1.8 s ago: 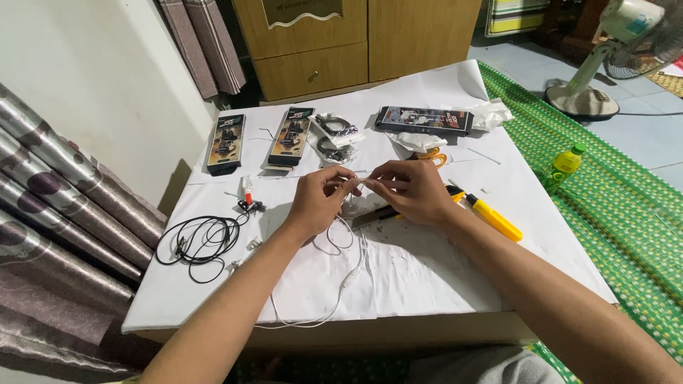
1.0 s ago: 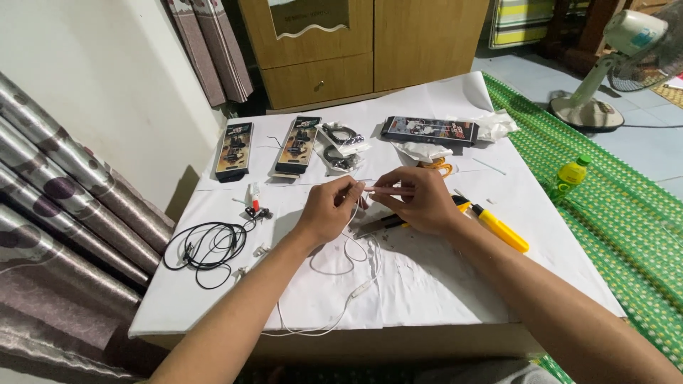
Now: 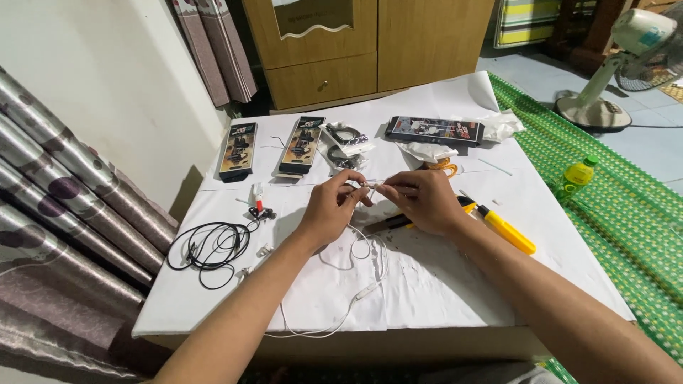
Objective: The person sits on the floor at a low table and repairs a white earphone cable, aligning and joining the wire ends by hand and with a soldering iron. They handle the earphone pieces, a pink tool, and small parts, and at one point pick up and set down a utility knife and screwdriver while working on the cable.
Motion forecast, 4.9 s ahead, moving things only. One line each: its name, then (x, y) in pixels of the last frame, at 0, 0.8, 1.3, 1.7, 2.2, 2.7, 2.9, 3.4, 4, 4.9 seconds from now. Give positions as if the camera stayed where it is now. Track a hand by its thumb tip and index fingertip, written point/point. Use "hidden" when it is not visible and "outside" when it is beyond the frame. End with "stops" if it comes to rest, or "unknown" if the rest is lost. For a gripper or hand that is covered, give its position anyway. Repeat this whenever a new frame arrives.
slim pink tool: (393, 189) (396, 192) (389, 191) (389, 189) (394, 191) (375, 185) (375, 185) (373, 184) (372, 184) (368, 182)

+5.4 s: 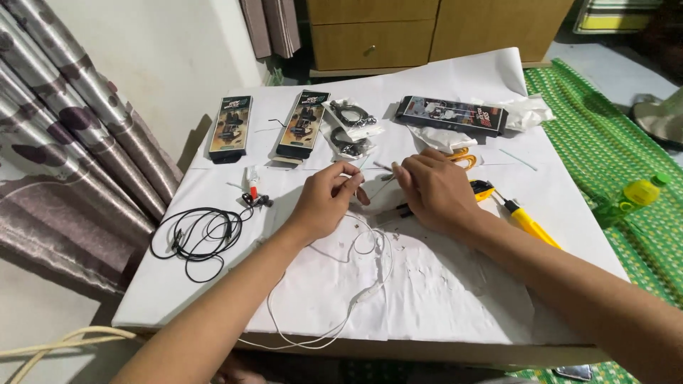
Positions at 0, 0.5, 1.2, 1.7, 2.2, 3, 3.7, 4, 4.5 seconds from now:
white earphone cable: (363, 253) (357, 254) (350, 249) (350, 249) (350, 258) stops
slim pink tool: (387, 167) (517, 138) (517, 122) (538, 129) (479, 146) (369, 180) (383, 178) (386, 181) (389, 182)
left hand: (360, 175)/(364, 182) (359, 184)/(362, 187) (339, 176)/(342, 179) (344, 180)/(345, 187) (349, 188)/(352, 191) (347, 179)/(354, 180) (351, 175)/(360, 180) (349, 174)/(358, 179) (355, 173)/(358, 178)
right hand: (395, 168)/(407, 185) (490, 161)/(523, 167) (491, 125)/(503, 149) (519, 133)/(523, 148) (494, 143)/(481, 150) (378, 171)/(391, 189) (379, 176)/(381, 178) (378, 185)/(381, 174) (383, 190)/(382, 175)

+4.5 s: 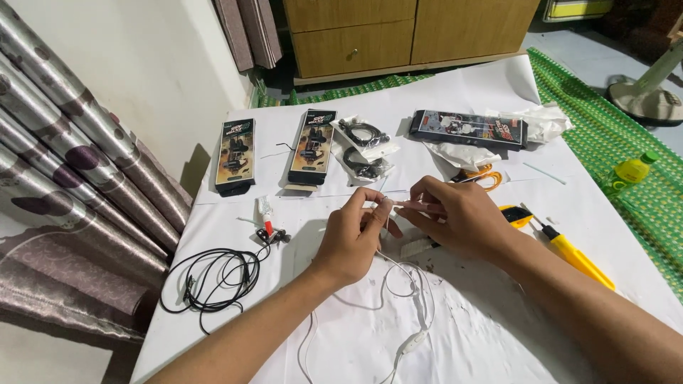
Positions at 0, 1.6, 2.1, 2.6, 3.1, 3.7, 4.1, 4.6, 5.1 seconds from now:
slim pink tool: (418, 207) (410, 211) (401, 208) (399, 203) (396, 203) (399, 205) stops

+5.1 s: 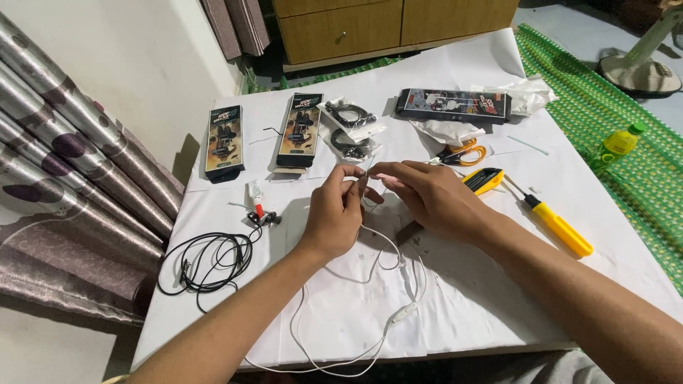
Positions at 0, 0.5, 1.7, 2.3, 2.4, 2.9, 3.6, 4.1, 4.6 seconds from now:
left hand: (358, 182)/(367, 174) (363, 184)/(366, 177) (365, 185)/(368, 175) (366, 193)/(369, 173) (365, 193)/(368, 170) (366, 192)/(368, 165) (369, 176)/(366, 173) (361, 186)/(367, 171) (355, 183)/(367, 178)

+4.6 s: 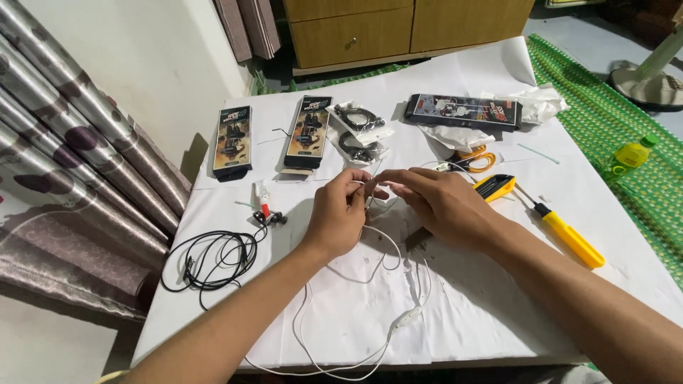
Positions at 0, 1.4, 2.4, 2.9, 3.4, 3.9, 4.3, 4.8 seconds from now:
slim pink tool: (392, 185) (388, 183) (392, 189) (393, 192) (396, 191) (410, 194) (393, 190) (393, 189)
left hand: (364, 187)/(376, 182) (370, 190)/(375, 179) (372, 193)/(378, 185) stops
right hand: (397, 190)/(372, 174) (400, 188)/(386, 183) (400, 186)/(399, 196) (401, 191)/(397, 192) (399, 194)/(394, 193) (399, 196)/(392, 186) (404, 191)/(390, 192) (406, 187)/(395, 192)

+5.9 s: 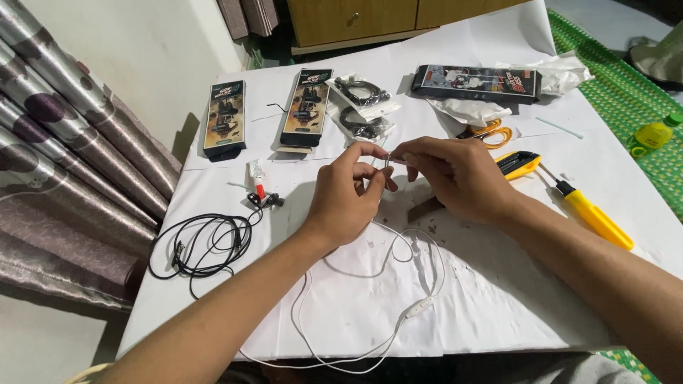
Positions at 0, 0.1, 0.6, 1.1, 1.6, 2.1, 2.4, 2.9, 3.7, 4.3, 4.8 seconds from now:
slim pink tool: (400, 160) (401, 162) (404, 146) (402, 166) (401, 166) (430, 170) (422, 161) (425, 163) (429, 166) (424, 166) (421, 165)
left hand: (383, 174)/(386, 157) (383, 175)/(385, 159) (381, 174)/(380, 156) (381, 177)/(386, 158) (382, 180)/(395, 151) (383, 179)/(398, 159) (392, 162)/(397, 156) (390, 155)/(392, 158) (387, 154)/(388, 156) (385, 153)/(383, 167) (379, 150)/(380, 163)
right hand: (417, 155)/(398, 155) (416, 156)/(397, 156) (424, 144)/(403, 142) (412, 166)/(395, 156) (413, 170)/(402, 163) (412, 171)/(403, 165) (414, 163)/(407, 158) (414, 158)/(406, 164) (413, 162)/(403, 160) (411, 174)/(402, 158) (408, 173)/(400, 159)

